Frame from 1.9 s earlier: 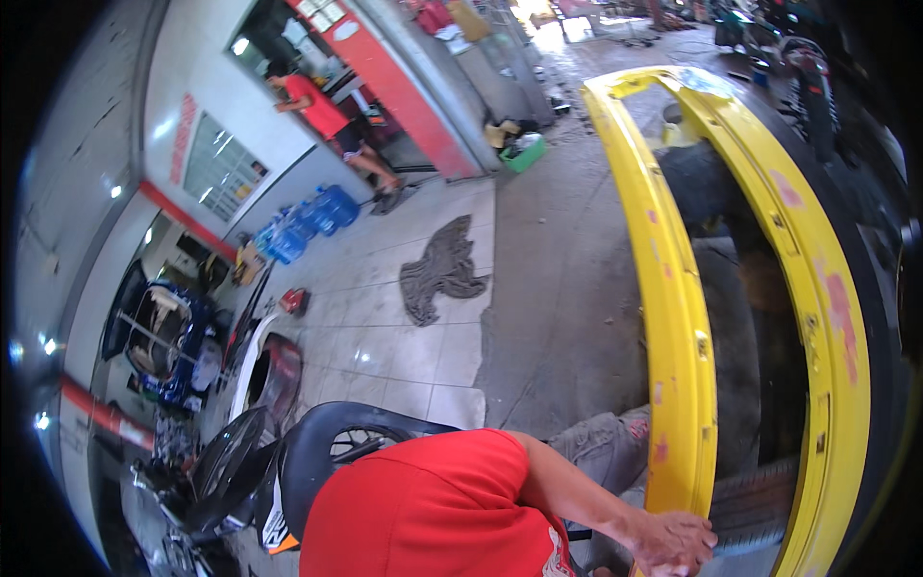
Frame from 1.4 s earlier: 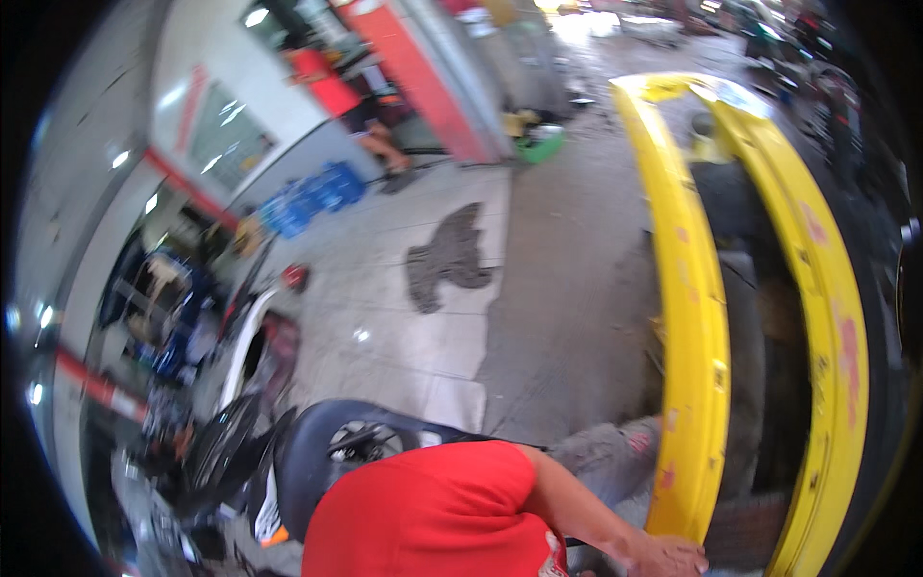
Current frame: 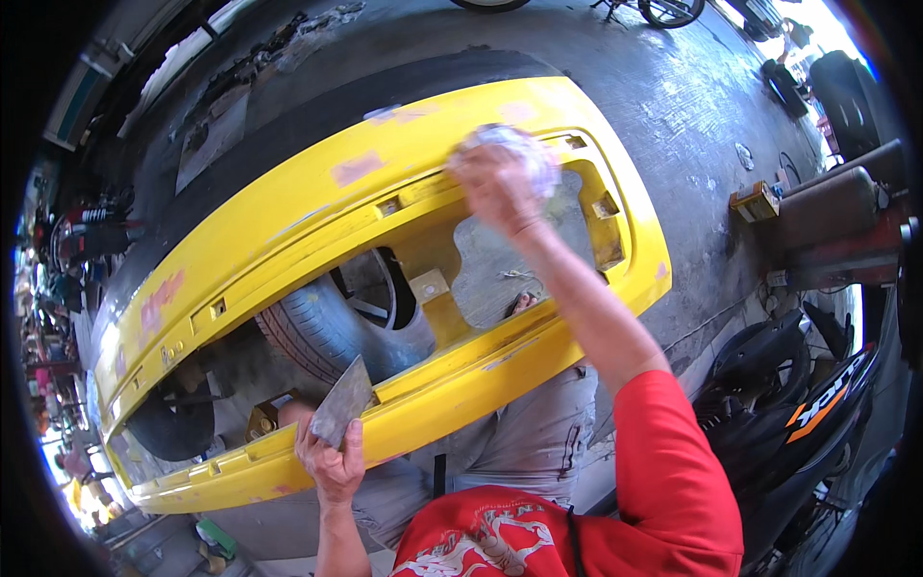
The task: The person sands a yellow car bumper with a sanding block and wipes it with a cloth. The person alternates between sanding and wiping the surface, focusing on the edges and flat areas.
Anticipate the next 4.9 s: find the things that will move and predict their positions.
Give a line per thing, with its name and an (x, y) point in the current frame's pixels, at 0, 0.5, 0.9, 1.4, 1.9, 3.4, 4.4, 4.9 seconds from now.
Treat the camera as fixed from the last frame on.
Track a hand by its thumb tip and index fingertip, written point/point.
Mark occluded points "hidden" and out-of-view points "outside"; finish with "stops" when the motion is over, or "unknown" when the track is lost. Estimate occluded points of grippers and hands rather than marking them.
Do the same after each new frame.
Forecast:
grey metal putty plate: (342, 402) (326, 404) (347, 401) (375, 401) (368, 408) (260, 410) (271, 399) (281, 398)
white and pink cloth: (508, 159) (600, 146) (639, 181) (566, 144) (295, 224) (335, 226) (289, 230) (407, 185)
left hand: (355, 421)/(345, 414) (344, 427)/(335, 414) (358, 424)/(350, 419) (371, 418)/(365, 417) (357, 430)/(349, 424) (278, 431)/(274, 427) (281, 423)/(279, 427) (288, 427)/(286, 428)
right hand: (455, 169)/(449, 164) (556, 131)/(555, 126) (611, 165)/(611, 164) (529, 125)/(534, 124) (265, 269)/(259, 270) (281, 258)/(276, 253) (249, 268)/(247, 269) (348, 196)/(364, 186)

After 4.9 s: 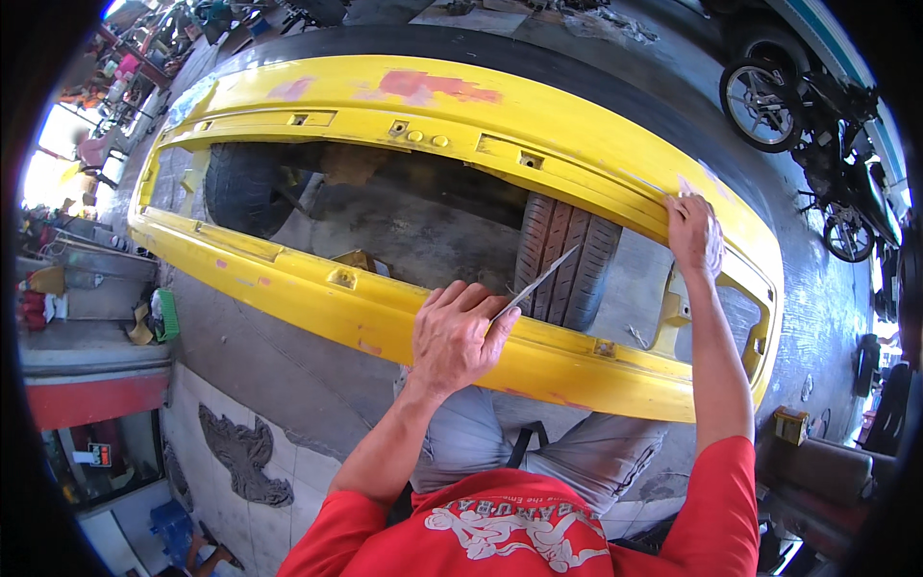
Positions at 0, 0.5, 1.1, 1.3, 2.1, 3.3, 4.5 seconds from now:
grey metal putty plate: (534, 284) (533, 285) (508, 283) (492, 280) (440, 271) (439, 269) (480, 281)
white and pink cloth: (707, 234) (636, 179) (737, 270) (752, 290) (768, 328) (759, 338) (740, 422)
left hand: (515, 313)/(499, 310) (508, 314)/(500, 307) (500, 309)/(482, 310) (494, 309)/(476, 306) (446, 304)/(437, 297) (440, 300)/(429, 295) (475, 306)/(462, 298)
right hand: (666, 198)/(674, 201) (553, 152)/(577, 149) (705, 228)/(720, 226) (726, 248)/(739, 242) (765, 282)/(770, 287) (763, 307)/(766, 309) (752, 378)/(745, 386)

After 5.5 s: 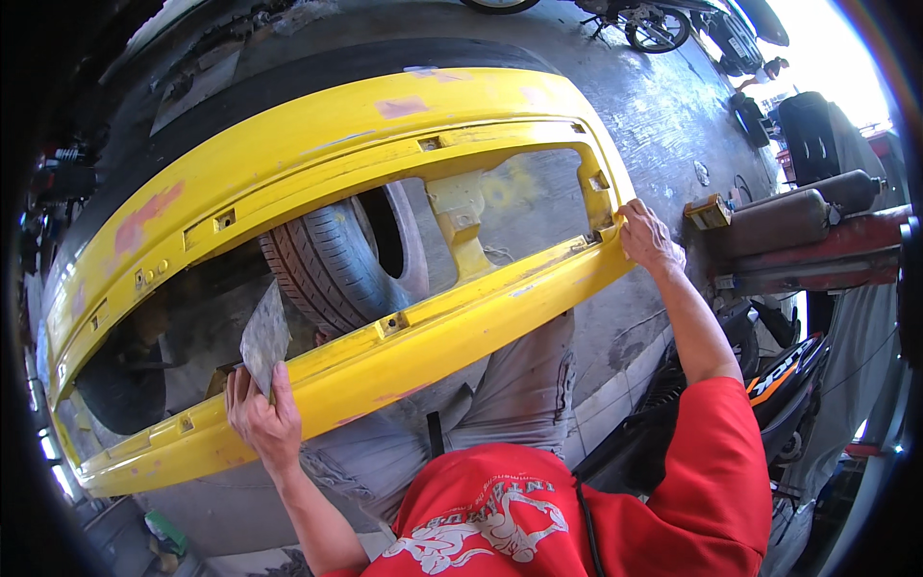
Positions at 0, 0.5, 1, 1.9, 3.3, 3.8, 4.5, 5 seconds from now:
white and pink cloth: (665, 255) (643, 236) (645, 267) (640, 268) (637, 260) (634, 276) (564, 317) (585, 319)
right hand: (626, 226)/(621, 212) (622, 206)/(620, 203) (621, 235)/(623, 231) (621, 222)/(621, 227) (624, 218)/(622, 221) (624, 226)/(627, 223) (501, 310)/(506, 303) (532, 290)/(534, 285)

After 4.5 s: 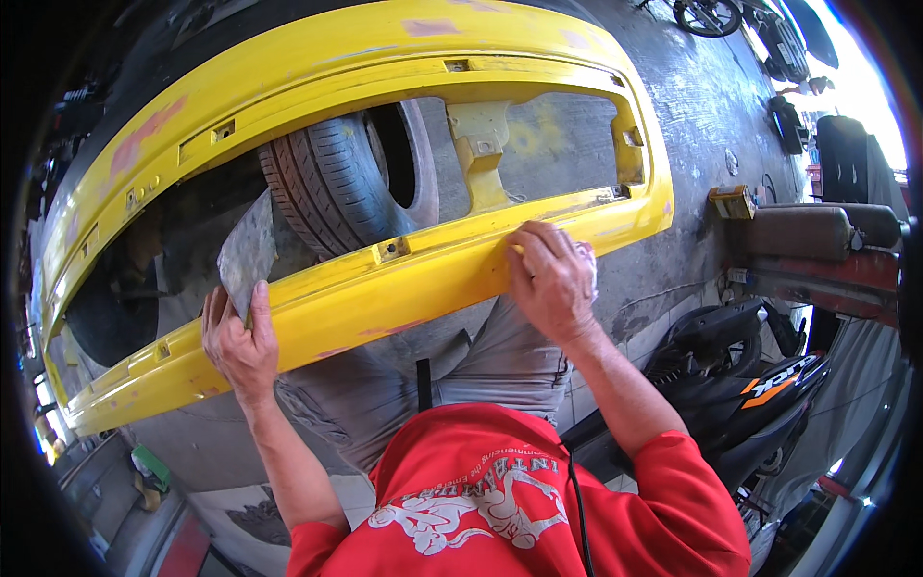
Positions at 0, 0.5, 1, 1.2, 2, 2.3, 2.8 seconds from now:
grey metal putty plate: (247, 254) (254, 252) (203, 271) (130, 379) (223, 404) (272, 344) (328, 317)
white and pink cloth: (581, 270) (603, 276) (506, 280) (567, 265) (364, 384) (405, 387) (443, 361)
left hand: (260, 287)/(247, 289) (264, 285)/(251, 286) (235, 305)/(239, 302) (159, 401)/(159, 377) (254, 428)/(257, 414) (305, 395)/(323, 379) (333, 370)/(359, 342)
right hand: (514, 252)/(521, 245) (550, 235)/(553, 231) (420, 292)/(414, 281) (519, 237)/(524, 232) (288, 369)/(289, 344) (337, 346)/(349, 347) (399, 294)/(399, 272)

